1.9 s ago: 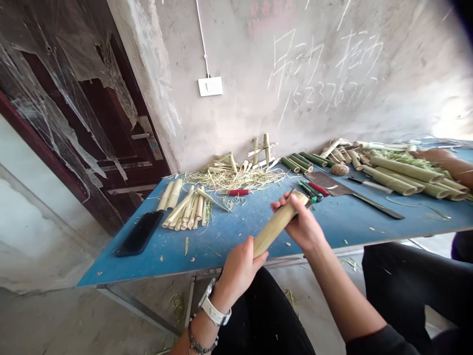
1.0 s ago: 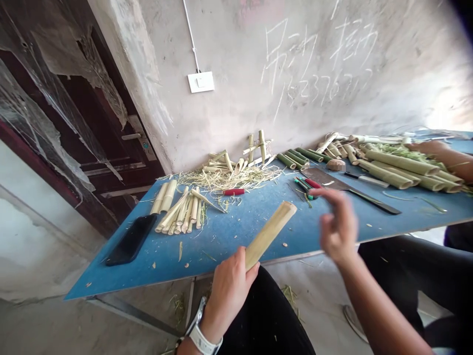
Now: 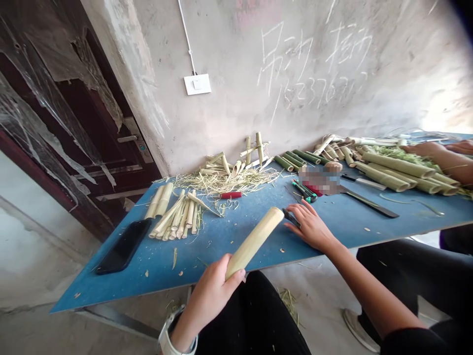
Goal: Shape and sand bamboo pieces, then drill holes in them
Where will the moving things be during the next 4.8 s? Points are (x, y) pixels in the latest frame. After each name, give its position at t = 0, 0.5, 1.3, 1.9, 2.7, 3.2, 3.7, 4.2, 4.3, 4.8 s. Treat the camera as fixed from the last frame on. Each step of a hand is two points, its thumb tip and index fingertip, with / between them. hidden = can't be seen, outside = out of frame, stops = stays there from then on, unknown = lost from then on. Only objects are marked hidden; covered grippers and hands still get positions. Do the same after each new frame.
thick pale bamboo tube: (253, 244) (244, 220) (273, 170) (268, 172) (266, 176) stops
dark folded sandpaper: (290, 217) (302, 217) (304, 217) (305, 217) (308, 217) (309, 217) (309, 215) (267, 189) (255, 194) (228, 220)
left hand: (242, 267)/(238, 271) (237, 242)/(236, 237) (272, 175)/(272, 183) (281, 184)/(269, 175) (237, 246)/(240, 231) (290, 254)/(283, 247) (214, 248)/(214, 238) (187, 251)/(188, 240) stops
right hand: (284, 222)/(282, 213) (301, 216)/(293, 209) (303, 215)/(294, 213) (303, 214)/(295, 213) (302, 216)/(295, 214) (304, 217)/(297, 212) (302, 215)/(303, 210) (261, 201)/(259, 200) (252, 206)/(251, 204) (233, 223)/(232, 220)

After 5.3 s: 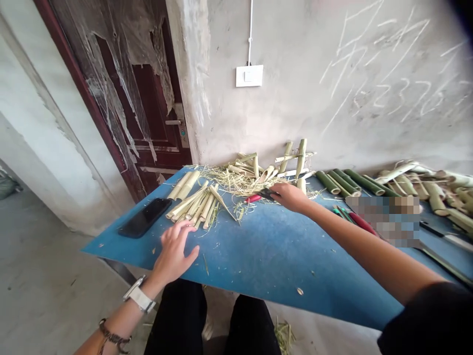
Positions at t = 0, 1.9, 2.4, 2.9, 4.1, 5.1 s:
dark folded sandpaper: (268, 194) (294, 243) (294, 243) (294, 243) (290, 242) hidden
slim green bamboo tube: hidden hidden hidden (306, 210) (257, 234) (258, 233)
right hand: (274, 196)/(270, 198) (329, 186)/(337, 184) (326, 178)/(328, 181) (329, 226)/(316, 209) (289, 249)/(285, 231) unknown

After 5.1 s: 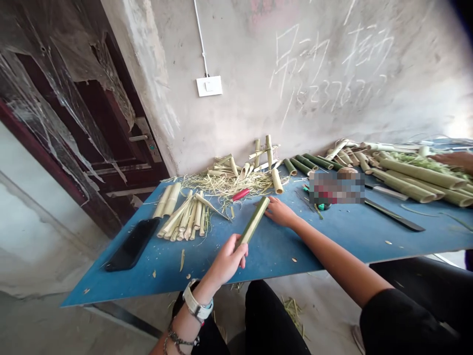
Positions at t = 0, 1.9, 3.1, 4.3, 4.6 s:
slim green bamboo tube: (252, 224) (232, 218) (228, 219) (233, 221) (237, 223)
red-handled carving knife: (240, 195) hidden (246, 179) (268, 210) (269, 233)
left hand: (248, 243)/(248, 246) (233, 238)/(234, 242) (230, 238)/(232, 243) (237, 244)/(235, 236) (242, 246)/(240, 237)

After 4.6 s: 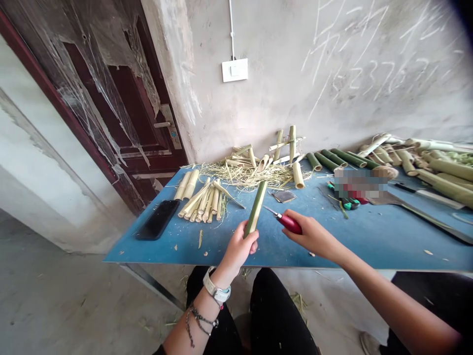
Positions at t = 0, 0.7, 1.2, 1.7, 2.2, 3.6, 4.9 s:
slim green bamboo tube: (255, 210) (267, 215) (254, 211) (262, 215) (290, 230) (266, 201) (269, 203)
red-handled carving knife: (288, 223) (281, 237) (267, 224) (272, 202) (290, 188) (285, 221) (290, 190)
left hand: (259, 232)/(257, 224) (279, 243)/(273, 239) (269, 236)/(259, 236) (277, 242)/(269, 241) (301, 270)/(287, 263) (273, 228)/(270, 224) (277, 224)/(273, 225)
right hand: (283, 230)/(285, 228) (281, 237)/(282, 239) (269, 219)/(268, 221) (274, 198)/(274, 200) (288, 190)/(290, 192) (286, 225)/(283, 222) (286, 193)/(290, 197)

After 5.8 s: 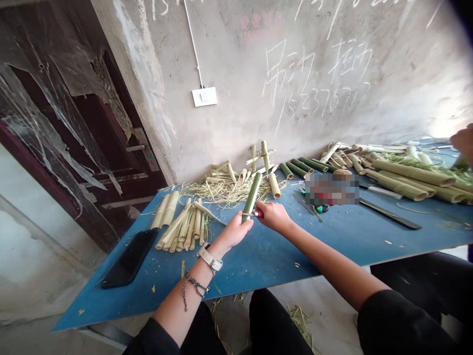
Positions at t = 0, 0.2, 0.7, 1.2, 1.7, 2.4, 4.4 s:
slim green bamboo tube: (251, 198) (244, 199) (246, 217) (246, 212) (247, 218) (247, 226) (243, 225)
red-handled carving knife: (258, 212) (253, 207) (272, 195) (257, 228) (278, 195) (263, 200) (269, 195)
left hand: (255, 221)/(252, 219) (250, 222)/(247, 221) (254, 242)/(253, 243) (251, 233)/(250, 236) (254, 242)/(253, 244) (251, 246)/(248, 251) (244, 247)/(240, 255)
right hand: (258, 212)/(259, 212) (255, 202)/(257, 203) (270, 194)/(273, 197) (257, 229)/(261, 230) (277, 196)/(280, 197) (261, 202)/(264, 204) (268, 197)/(271, 198)

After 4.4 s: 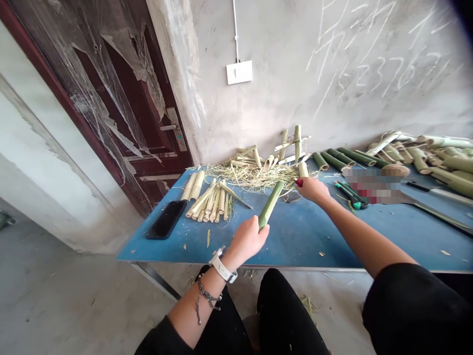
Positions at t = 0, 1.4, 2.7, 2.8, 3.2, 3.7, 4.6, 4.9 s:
slim green bamboo tube: (270, 206) (286, 211) (290, 187) (290, 187) (291, 187) (293, 191) (294, 197) (289, 198)
red-handled carving knife: (299, 182) (305, 186) (310, 195) (310, 195) (316, 190) (323, 190) (322, 183) (326, 176)
left hand: (269, 226)/(264, 232) (276, 232)/(271, 239) (286, 202)/(281, 202) (285, 203)/(280, 202) (286, 204)/(281, 205) (287, 203)/(282, 207) (295, 205)/(293, 212) (290, 202)/(291, 211)
right hand: (297, 184)/(300, 186) (300, 188)/(301, 189) (298, 187)/(296, 187) (297, 188)/(296, 188) (307, 180)/(308, 183) (315, 177)/(315, 178) (310, 176)/(307, 178) (313, 178)/(316, 182)

